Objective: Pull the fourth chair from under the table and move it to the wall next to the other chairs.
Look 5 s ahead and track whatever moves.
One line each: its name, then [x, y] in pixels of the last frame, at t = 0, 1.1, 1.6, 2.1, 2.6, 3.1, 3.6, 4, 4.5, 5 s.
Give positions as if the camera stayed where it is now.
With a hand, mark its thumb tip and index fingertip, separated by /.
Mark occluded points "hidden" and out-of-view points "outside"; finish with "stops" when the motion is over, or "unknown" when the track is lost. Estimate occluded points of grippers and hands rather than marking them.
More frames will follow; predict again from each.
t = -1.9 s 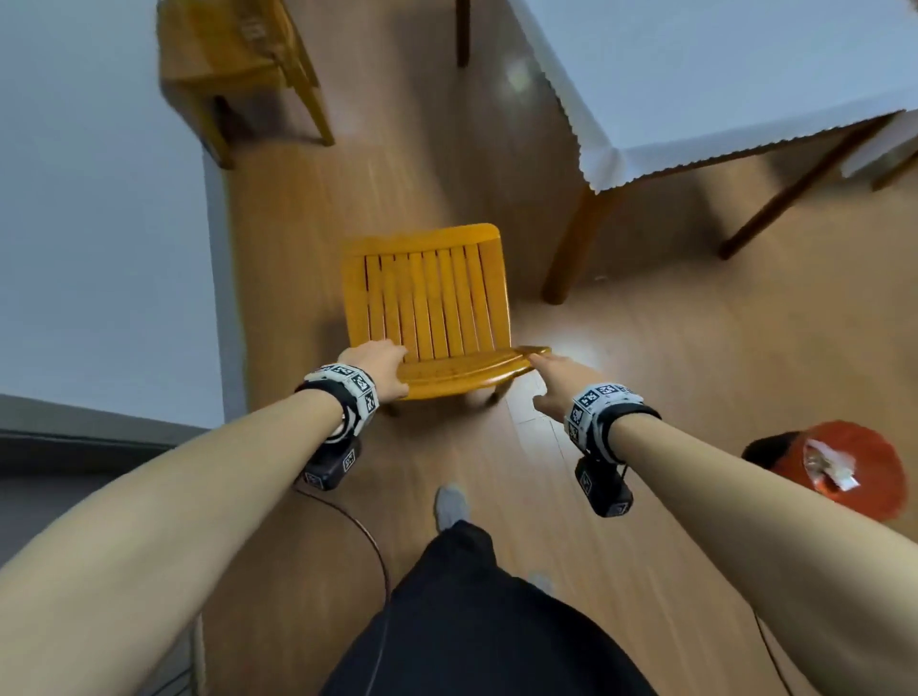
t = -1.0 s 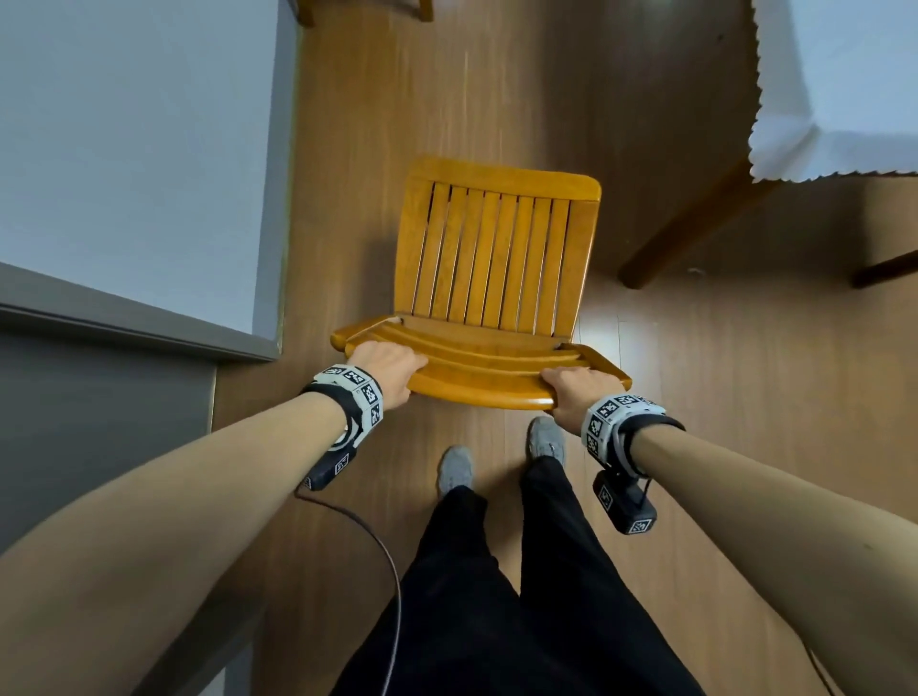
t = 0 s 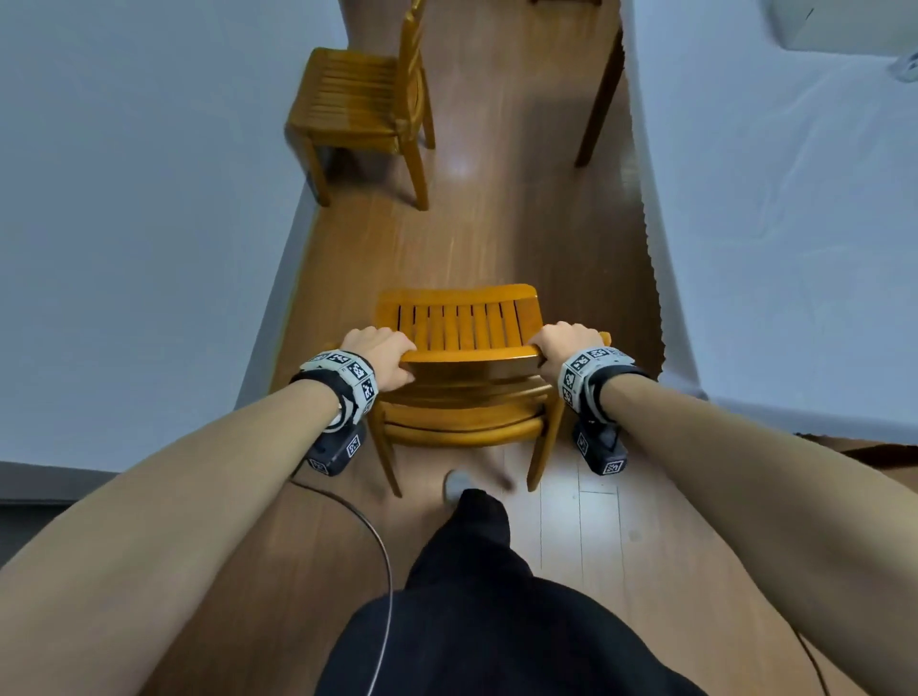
wooden slatted chair: [462, 359] [460, 216] [472, 240] [467, 212] [442, 173] [392, 134] [359, 120] [345, 130] [348, 139] [359, 149]
left hand: [416, 373]/[410, 368] [425, 213]/[423, 213] [476, 268]/[475, 268] [467, 245]/[470, 246] [456, 186]/[455, 188] [413, 136]/[413, 138] [405, 109]/[405, 112] [390, 110]/[391, 114] [404, 114]/[403, 117] [388, 107]/[363, 115]
right hand: [541, 366]/[536, 366] [533, 177]/[516, 178] [563, 216]/[552, 226] [551, 193]/[548, 202] [519, 131]/[519, 142] [469, 75]/[457, 93] [434, 64]/[420, 71] [413, 69]/[397, 78] [422, 65]/[404, 77] [420, 66]/[395, 80]

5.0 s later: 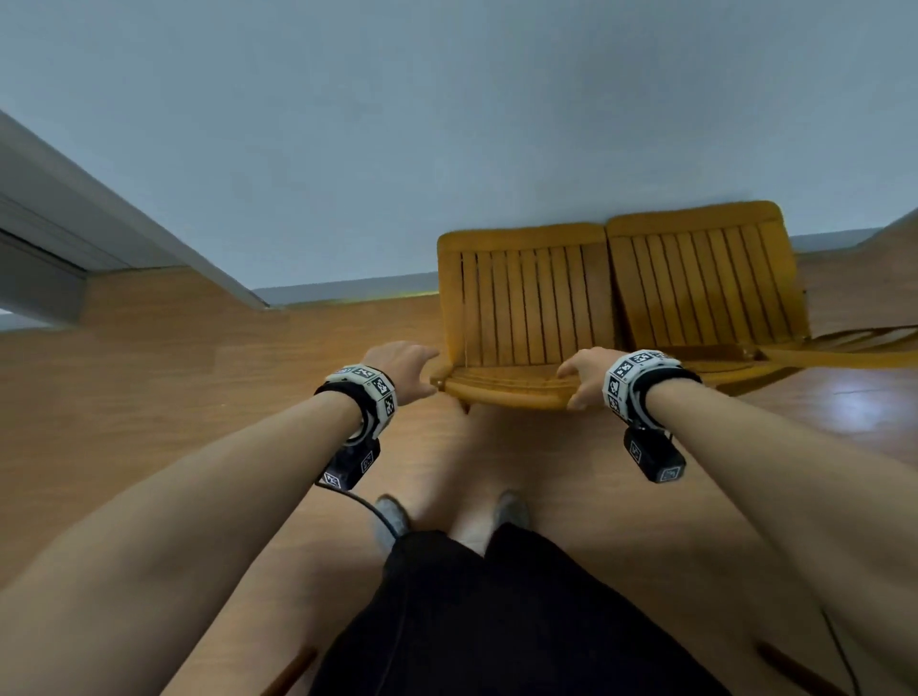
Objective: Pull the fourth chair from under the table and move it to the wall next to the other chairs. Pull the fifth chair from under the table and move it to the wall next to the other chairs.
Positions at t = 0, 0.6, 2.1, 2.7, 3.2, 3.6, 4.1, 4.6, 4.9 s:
left hand: [438, 384]/[437, 349] [52, 367]/[30, 322] outside outside unknown
right hand: [569, 407]/[558, 369] [226, 286]/[208, 262] outside outside unknown

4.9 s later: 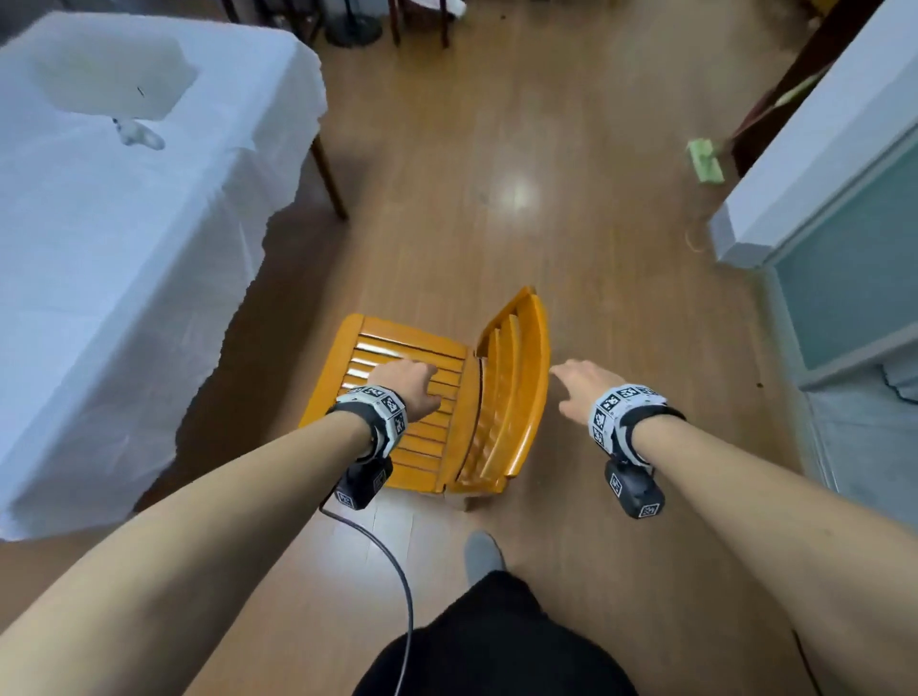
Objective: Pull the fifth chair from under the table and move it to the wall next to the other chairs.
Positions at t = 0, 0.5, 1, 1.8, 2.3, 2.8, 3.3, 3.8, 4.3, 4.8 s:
wooden slatted chair: [438, 405] [438, 405] [421, 395] [420, 402] [367, 375] [341, 371] [332, 424] [289, 546] [188, 634] [39, 693]
left hand: [441, 395]/[432, 369] [439, 349]/[421, 337] [528, 407]/[498, 409] [529, 432]/[522, 433] [400, 353]/[390, 368] [364, 325]/[354, 350] [378, 363]/[385, 387] [343, 515]/[347, 530] outside outside
right hand: [566, 401]/[552, 371] [530, 320]/[505, 308] [543, 352]/[529, 347] [541, 339]/[529, 356] [411, 276]/[401, 295] [364, 256]/[351, 274] [338, 298]/[333, 324] [289, 430]/[283, 459] [195, 570]/[185, 596] outside

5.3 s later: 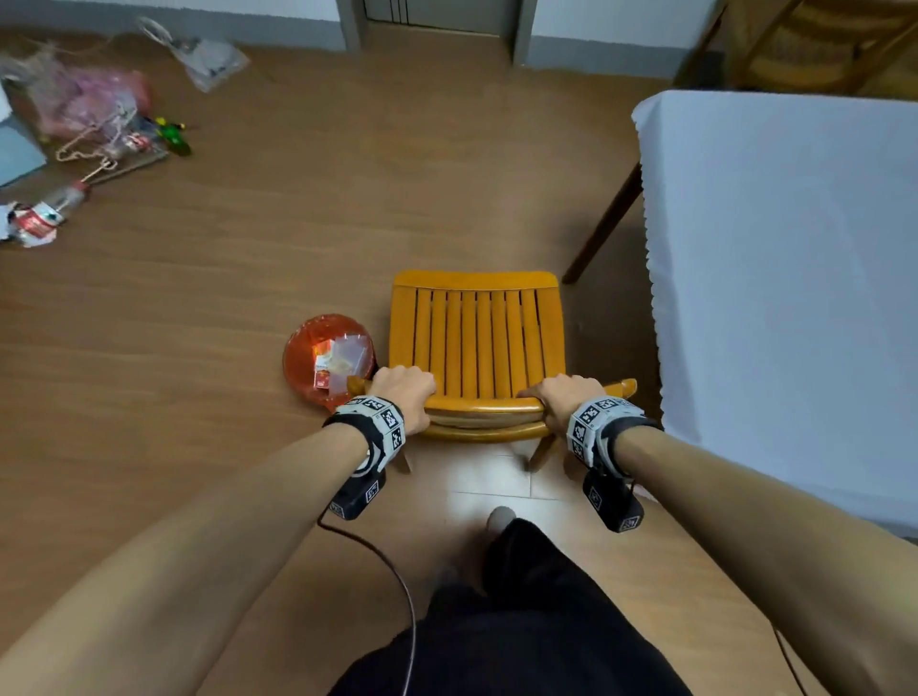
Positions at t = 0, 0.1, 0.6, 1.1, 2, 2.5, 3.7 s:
wooden slatted chair: [478, 356] [478, 322] [485, 166] [529, 50] outside outside outside
left hand: [419, 408]/[420, 404] [420, 366]/[421, 360] [422, 200]/[428, 202] [467, 69]/[476, 77] outside outside outside
right hand: [538, 411]/[515, 397] [530, 372]/[513, 362] [513, 223]/[509, 223] [545, 96]/[537, 100] outside outside outside

